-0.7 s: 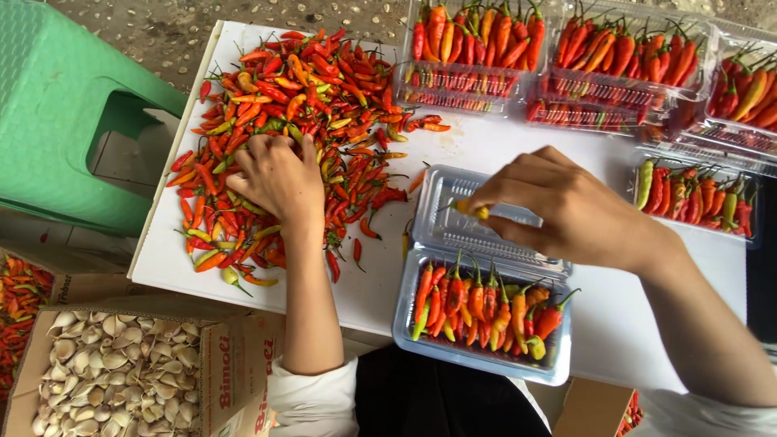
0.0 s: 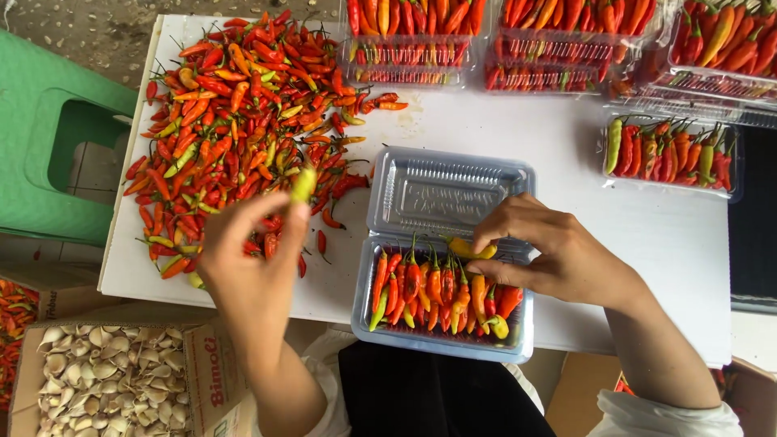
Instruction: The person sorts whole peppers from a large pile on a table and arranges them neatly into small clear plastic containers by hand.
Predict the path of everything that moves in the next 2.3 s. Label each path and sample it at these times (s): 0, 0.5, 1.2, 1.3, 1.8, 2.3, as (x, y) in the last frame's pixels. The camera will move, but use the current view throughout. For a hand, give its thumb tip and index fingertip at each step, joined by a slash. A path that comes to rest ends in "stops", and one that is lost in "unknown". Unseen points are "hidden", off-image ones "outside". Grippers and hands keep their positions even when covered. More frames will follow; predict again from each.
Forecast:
olive-yellow chili pepper: (470, 249) (496, 265) (496, 266) (494, 267) (452, 315) (388, 289)
light green chili pepper: (302, 187) (427, 280) (429, 282) (426, 285) (419, 283) (419, 283)
left hand: (300, 208)/(286, 197) (427, 299)/(415, 286) (434, 298)/(425, 282) (439, 300)/(425, 282) (379, 315)/(372, 292) (373, 312)/(374, 291)
right hand: (475, 277)/(475, 255) (499, 293)/(509, 274) (496, 292)/(510, 278) (495, 293)/(509, 276) (455, 351)/(466, 339) (383, 328)/(387, 308)

